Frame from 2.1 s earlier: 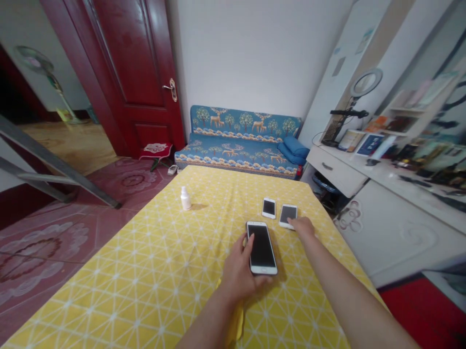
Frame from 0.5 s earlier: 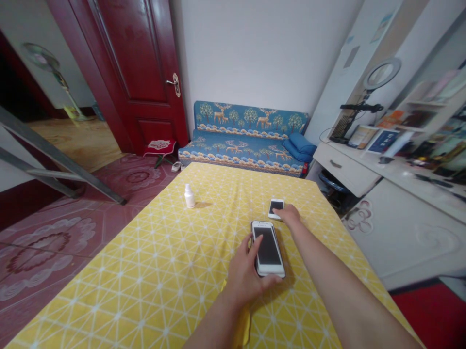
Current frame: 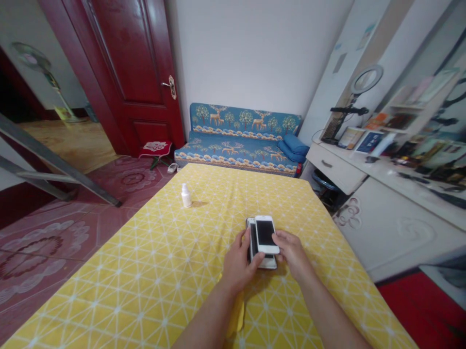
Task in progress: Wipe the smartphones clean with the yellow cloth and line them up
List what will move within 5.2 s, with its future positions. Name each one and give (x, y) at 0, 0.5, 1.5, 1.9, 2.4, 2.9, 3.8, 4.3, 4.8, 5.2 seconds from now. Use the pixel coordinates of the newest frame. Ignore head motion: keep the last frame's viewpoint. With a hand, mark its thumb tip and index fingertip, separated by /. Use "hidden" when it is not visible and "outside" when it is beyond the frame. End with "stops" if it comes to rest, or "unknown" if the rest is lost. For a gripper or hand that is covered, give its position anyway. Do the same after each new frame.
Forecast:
small white smartphone: (267, 235) (262, 237) (260, 239) (260, 244) (264, 252) (266, 254) (204, 237) (145, 232) (137, 229) (141, 228)
medium white smartphone: (254, 244) (263, 257) (264, 251) (264, 252) (267, 243) (267, 245) (203, 248) (124, 249) (124, 243) (132, 238)
large white and red smartphone: (260, 258) (262, 263) (262, 255) (262, 254) (267, 235) (267, 238) (204, 247) (131, 248) (133, 242) (139, 240)
stack of large smartphones: hidden hidden (260, 257) (260, 250) (267, 227) (266, 230) (209, 244) (139, 248) (139, 244) (143, 242)
left hand: (262, 253)/(251, 229) (257, 248)/(251, 229) (263, 251)/(241, 226) (267, 261)/(259, 237) (266, 259)/(259, 227) (271, 260)/(261, 232) (214, 242)/(212, 234) (148, 239)/(147, 240) (142, 230)/(141, 230) (146, 229)/(143, 226)
right hand: (271, 232)/(270, 237) (266, 238)/(265, 237) (263, 231)/(263, 240) (262, 238)/(259, 232) (256, 253)/(268, 228) (254, 255)/(264, 233) (271, 243)/(271, 229) (255, 248)/(258, 233) stops

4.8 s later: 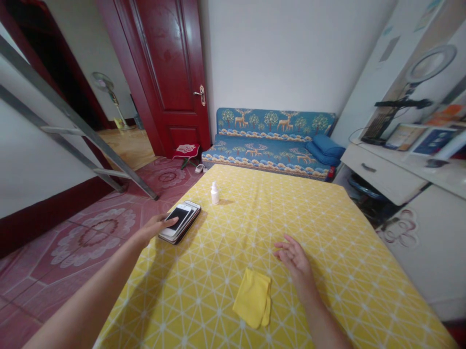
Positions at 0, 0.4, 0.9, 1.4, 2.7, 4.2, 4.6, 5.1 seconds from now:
small white smartphone: (177, 218) (179, 218) (182, 217) (181, 218) (248, 230) (271, 244) (270, 237) (277, 261)
yellow cloth: (253, 298) (253, 298) (253, 298) (253, 298) (253, 297) (288, 248) (266, 256) (286, 251)
left hand: (181, 220)/(179, 220) (183, 220)/(180, 217) (186, 224)/(177, 205) (185, 222)/(174, 201) (245, 226)/(252, 225) (266, 244)/(265, 226) (265, 242)/(265, 226) (279, 260)/(284, 244)
right hand: (282, 250)/(285, 236) (281, 250)/(284, 237) (279, 251)/(277, 243) (277, 252)/(276, 246) (253, 289)/(253, 274) (294, 251)/(293, 249) (269, 261)/(267, 248) (292, 250)/(290, 243)

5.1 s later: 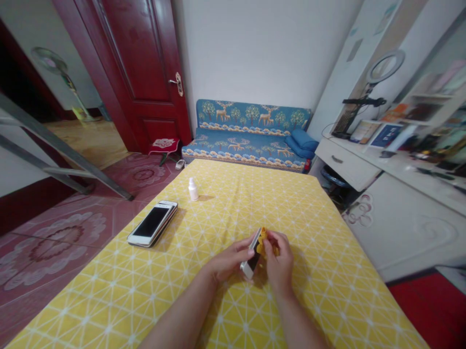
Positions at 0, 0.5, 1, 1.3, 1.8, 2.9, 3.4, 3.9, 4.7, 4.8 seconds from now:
small white smartphone: (254, 253) (252, 248) (244, 234) (248, 238) (252, 257) (235, 234) (233, 236) (256, 239) (256, 254) (252, 247)
yellow cloth: (263, 241) (249, 251) (253, 248) (248, 252) (273, 244) (243, 254) (241, 255) (244, 256) (269, 242) (264, 243)
left hand: (255, 252)/(261, 235) (254, 247)/(255, 230) (239, 232)/(244, 221) (243, 235)/(249, 230) (253, 246)/(257, 249) (236, 233)/(234, 234) (225, 226)/(239, 226) (243, 233)/(257, 247) (250, 239)/(267, 253) (244, 236)/(259, 246)
right hand: (268, 240)/(267, 234) (257, 247)/(251, 243) (260, 245)/(254, 246) (256, 250)/(251, 249) (273, 239)/(271, 237) (249, 254)/(248, 255) (247, 253)/(245, 253) (248, 250)/(241, 250) (274, 239)/(270, 236) (270, 241)/(266, 239)

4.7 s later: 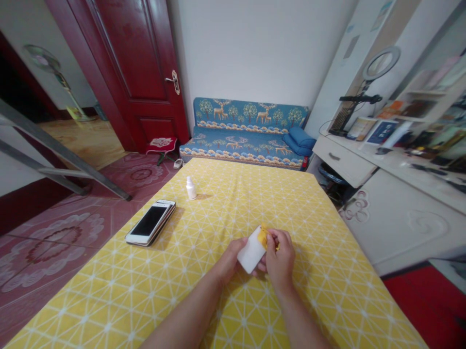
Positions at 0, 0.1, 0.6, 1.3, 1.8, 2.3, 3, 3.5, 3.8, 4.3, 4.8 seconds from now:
small white smartphone: (252, 250) (248, 243) (228, 218) (278, 220) (288, 213) (283, 208) (282, 203) stops
medium white smartphone: (149, 221) (149, 221) (149, 221) (149, 221) (149, 221) (149, 221) (149, 221) (149, 221) (149, 219) (161, 216) (204, 218)
yellow cloth: (264, 238) (259, 238) (236, 270) (236, 270) (236, 270) (236, 270) (236, 270) (223, 272) (226, 272) (227, 274) (228, 266)
left hand: (247, 236)/(264, 249) (242, 233)/(257, 243) (232, 228)/(229, 217) (250, 242)/(248, 223) (248, 242)/(252, 233) (248, 242)/(252, 233) (247, 238)/(250, 231) (208, 218)/(212, 211) (172, 215)/(155, 206) (165, 225)/(151, 214) (210, 225)/(195, 214)
right hand: (271, 235)/(267, 233) (267, 238)/(263, 235) (239, 254)/(238, 246) (285, 223)/(286, 216) (280, 216)/(287, 209) (280, 214)/(288, 207) (277, 213)/(279, 205) (231, 274)/(231, 264) (233, 268)/(232, 263) (233, 267)/(231, 264) (233, 263)/(232, 260)

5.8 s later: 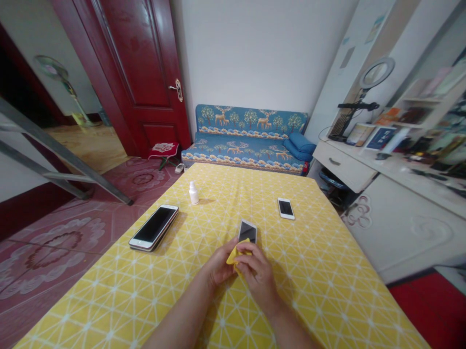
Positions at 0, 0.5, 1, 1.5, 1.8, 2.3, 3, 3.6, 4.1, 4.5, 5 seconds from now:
medium white smartphone: (233, 235) (250, 243) (257, 265) (252, 253) (244, 233) (243, 232) (243, 257) (249, 250) (240, 231) (239, 232) (235, 233)
yellow cloth: (238, 253) (252, 250) (272, 241) (249, 246) (246, 259) (252, 249) (262, 251) (256, 243) (241, 255) (240, 256) (244, 254)
right hand: (241, 260)/(236, 260) (254, 248)/(251, 247) (273, 240)/(269, 232) (257, 252)/(250, 249) (251, 256)/(249, 256) (260, 248)/(255, 248) (270, 242)/(266, 236) (262, 252)/(256, 245) (248, 261)/(240, 254) (247, 262)/(239, 261) (252, 254)/(242, 250)

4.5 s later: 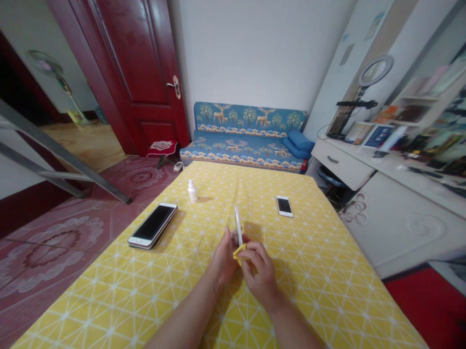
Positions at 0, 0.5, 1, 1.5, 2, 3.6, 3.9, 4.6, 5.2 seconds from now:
medium white smartphone: (238, 229) (234, 230) (240, 235) (256, 258) (221, 219) (296, 210) stops
large white and red smartphone: (154, 223) (154, 223) (154, 223) (154, 223) (154, 223) (154, 223) (154, 223) (158, 219) (195, 213)
yellow cloth: (239, 253) (243, 251) (251, 247) (272, 238) (230, 269) (242, 274) (234, 264) stops
left hand: (232, 228)/(244, 233) (231, 228)/(248, 230) (236, 232)/(245, 236) (251, 244)/(264, 265) (225, 227)/(227, 226) (250, 243)/(254, 234) (227, 229)/(235, 226) (167, 222)/(145, 215) (206, 218)/(194, 213)
right hand: (246, 259)/(238, 257) (251, 250)/(241, 247) (257, 244)/(251, 236) (275, 237)/(274, 229) (236, 258)/(234, 251) (283, 209)/(281, 205) (235, 267)/(232, 254) (237, 262)/(231, 257) (238, 261)/(231, 257)

